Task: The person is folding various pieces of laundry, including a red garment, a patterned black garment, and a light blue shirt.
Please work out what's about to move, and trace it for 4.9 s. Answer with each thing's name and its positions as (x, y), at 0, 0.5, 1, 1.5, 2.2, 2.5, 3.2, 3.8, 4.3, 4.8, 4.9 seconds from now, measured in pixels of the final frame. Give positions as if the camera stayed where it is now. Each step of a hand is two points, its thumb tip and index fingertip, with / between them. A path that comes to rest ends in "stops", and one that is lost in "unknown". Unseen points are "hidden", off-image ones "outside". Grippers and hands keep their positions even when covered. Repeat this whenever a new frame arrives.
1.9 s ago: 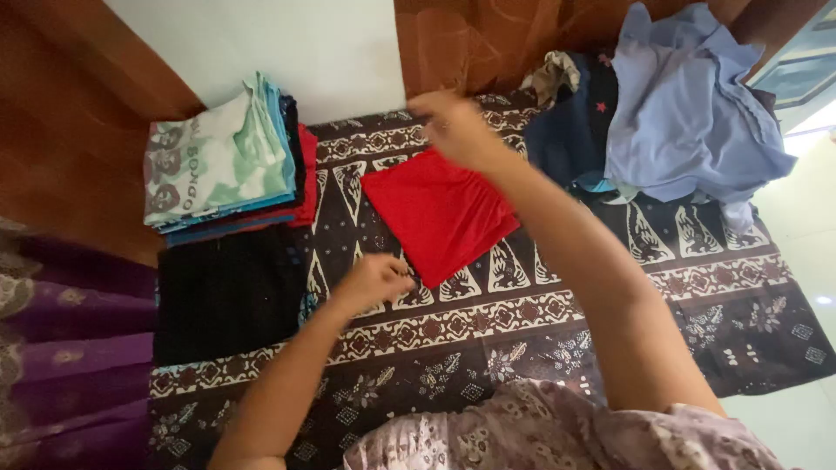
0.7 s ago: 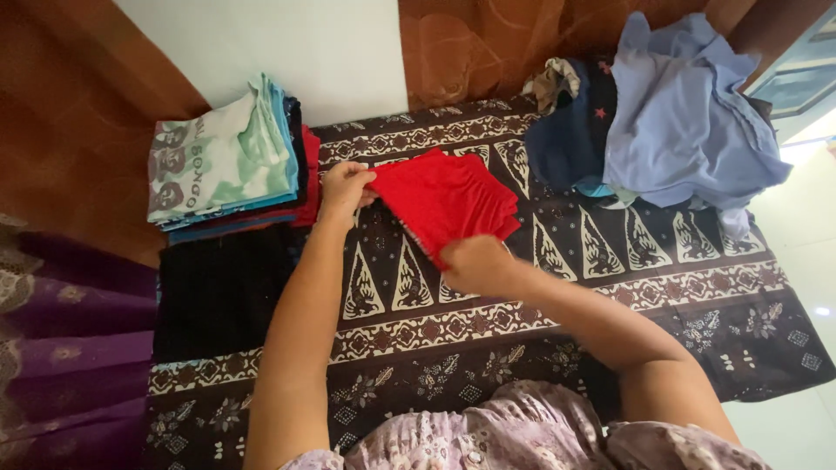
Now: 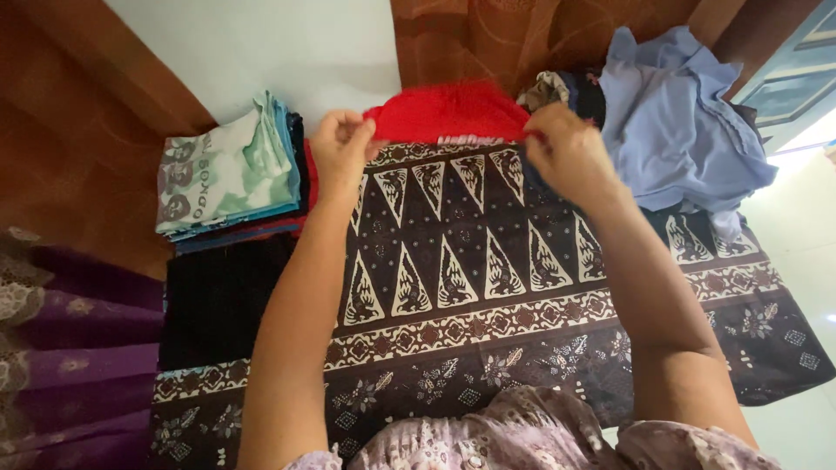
red shorts: (447, 115) (445, 196) (446, 193) (446, 198) (446, 199) (446, 199) (446, 198) (450, 181) (443, 112) (433, 190) (432, 191)
left hand: (369, 123)/(361, 121) (385, 231)/(375, 224) (394, 221)/(382, 213) (395, 218)/(386, 209) (398, 227)/(385, 207) (399, 227)/(393, 211) (394, 232)/(383, 232) (348, 125)/(335, 108) (358, 127)/(354, 116) (375, 236)/(372, 227) (371, 234)/(369, 225)
right hand: (531, 139)/(531, 129) (500, 222)/(503, 212) (480, 196)/(494, 183) (488, 224)/(497, 213) (492, 229)/(493, 220) (493, 230)/(493, 225) (493, 230)/(495, 227) (547, 124)/(557, 89) (513, 135)/(516, 125) (488, 238)/(490, 229) (490, 236)/(491, 228)

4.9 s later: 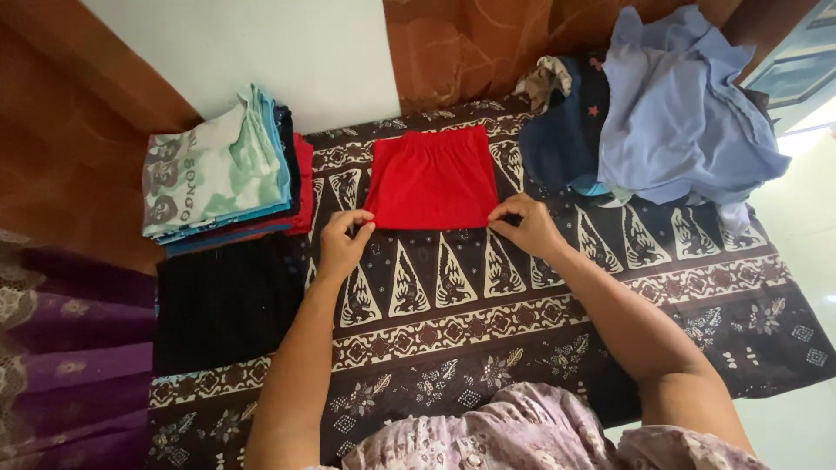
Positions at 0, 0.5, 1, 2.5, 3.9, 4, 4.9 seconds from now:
red shorts: (432, 180) (430, 191) (426, 199) (418, 223) (424, 198) (426, 206) (428, 217)
left hand: (371, 226)/(368, 216) (365, 231)/(362, 221) (355, 229)/(352, 220) (352, 233)/(340, 225) (411, 249)/(384, 216) (405, 256)/(383, 223) (416, 231)/(373, 189)
right hand: (492, 226)/(493, 218) (486, 241)/(485, 232) (476, 257)/(472, 248) (458, 203)/(474, 182) (469, 198)/(480, 166) (471, 211)/(476, 175) (422, 152)/(421, 134)

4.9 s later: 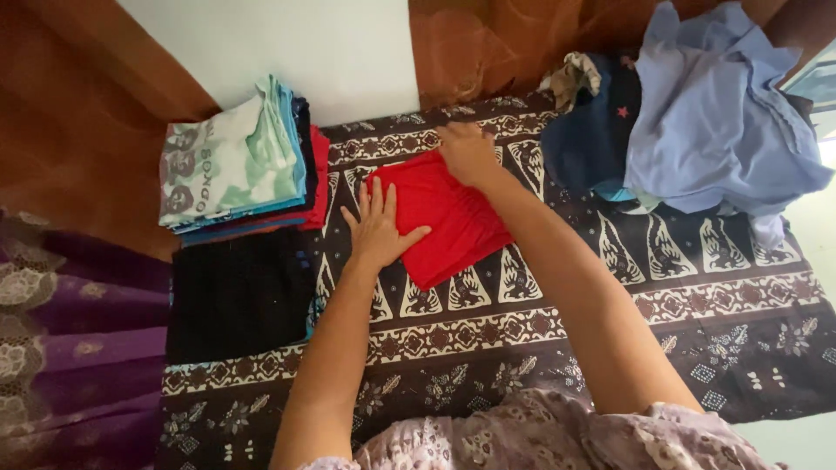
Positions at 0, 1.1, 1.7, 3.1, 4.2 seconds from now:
red shorts: (441, 217) (434, 210) (445, 206) (440, 217) (446, 188)
left hand: (429, 231)/(388, 185) (418, 232)/(385, 187) (403, 218)/(381, 188) (403, 213)/(382, 184) (375, 190)/(363, 178)
right hand: (439, 150)/(439, 130) (439, 228)/(441, 186) (434, 289)/(411, 277) (430, 207)/(431, 171) (512, 166)/(533, 138)

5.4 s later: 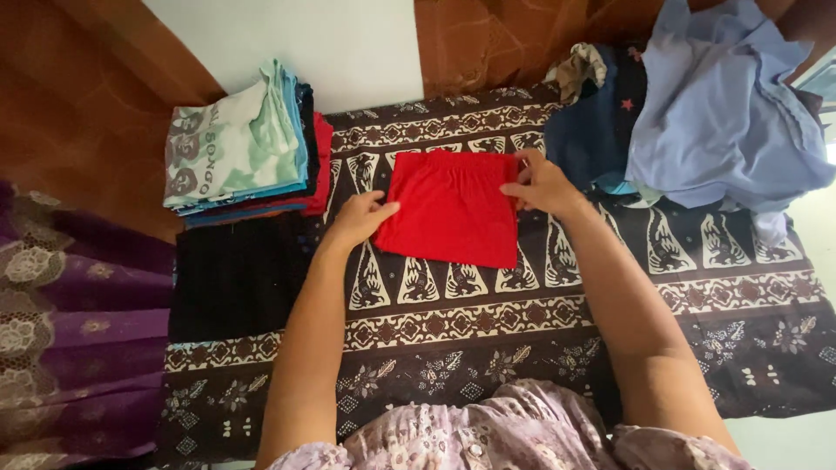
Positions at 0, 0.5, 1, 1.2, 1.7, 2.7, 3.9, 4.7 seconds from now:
red shorts: (452, 206) (452, 207) (453, 201) (448, 204) (417, 210) (131, 283) (185, 277) (237, 255)
left hand: (397, 210)/(381, 193) (415, 184)/(411, 172) (411, 191)/(408, 165) (407, 196)/(395, 175) (385, 193)/(380, 169) (108, 278)/(97, 258) (159, 298)/(151, 290) (234, 196)/(218, 179)
right hand: (504, 191)/(516, 157) (497, 180)/(498, 176) (504, 195)/(502, 159) (497, 195)/(500, 162) (486, 203)/(479, 154) (238, 258)/(216, 202) (280, 255)/(264, 235) (414, 202)/(405, 181)

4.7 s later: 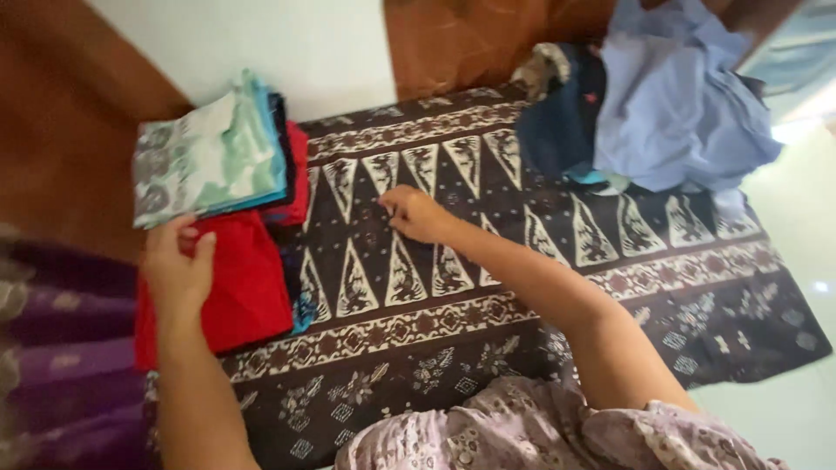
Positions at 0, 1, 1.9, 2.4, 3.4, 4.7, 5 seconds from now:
black patterned shorts: (590, 94) (590, 94) (590, 94) (590, 94) hidden (466, 157) (461, 136)
light blue shirt: (679, 102) (679, 102) (663, 76) (682, 85) hidden (565, 106) (590, 106)
left hand: (210, 237)/(192, 223) (402, 202)/(397, 190) (397, 203)/(393, 192) (397, 203)/(393, 192) (393, 199)/(389, 188) (449, 165)/(458, 149) (419, 152)/(426, 135)
right hand: (393, 221)/(381, 201) (477, 183)/(475, 168) (668, 97)/(681, 72) (626, 123)/(638, 97) unknown

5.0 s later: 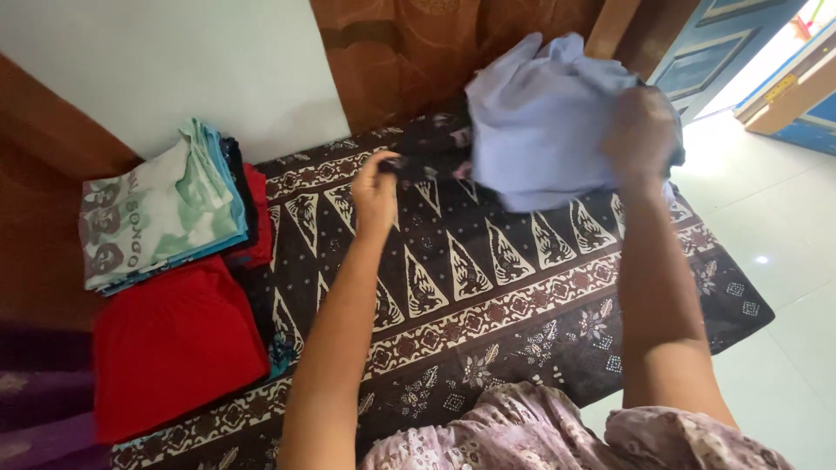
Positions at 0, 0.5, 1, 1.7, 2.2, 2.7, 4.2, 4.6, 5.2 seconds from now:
black patterned shorts: (431, 154) (360, 184) (356, 186) (358, 177) (355, 161) (363, 153) (389, 146) (375, 131) (375, 127)
light blue shirt: (551, 124) (567, 169) (566, 91) (625, 111) (623, 131) stops
left hand: (390, 173)/(396, 157) (273, 167)/(257, 147) (266, 173)/(251, 155) (273, 162)/(258, 143) (294, 131)/(283, 109) (268, 120)/(264, 115) (290, 140)/(333, 115) (292, 115)/(269, 98) (184, 56)/(187, 40)
right hand: (625, 105)/(622, 103) (638, 133)/(647, 98) (633, 70)/(664, 65) (600, 115)/(606, 107) (420, 209)/(429, 179) (457, 120)/(451, 109) (484, 62)/(478, 57) (487, 59)/(486, 36) (501, 23)/(508, 9)

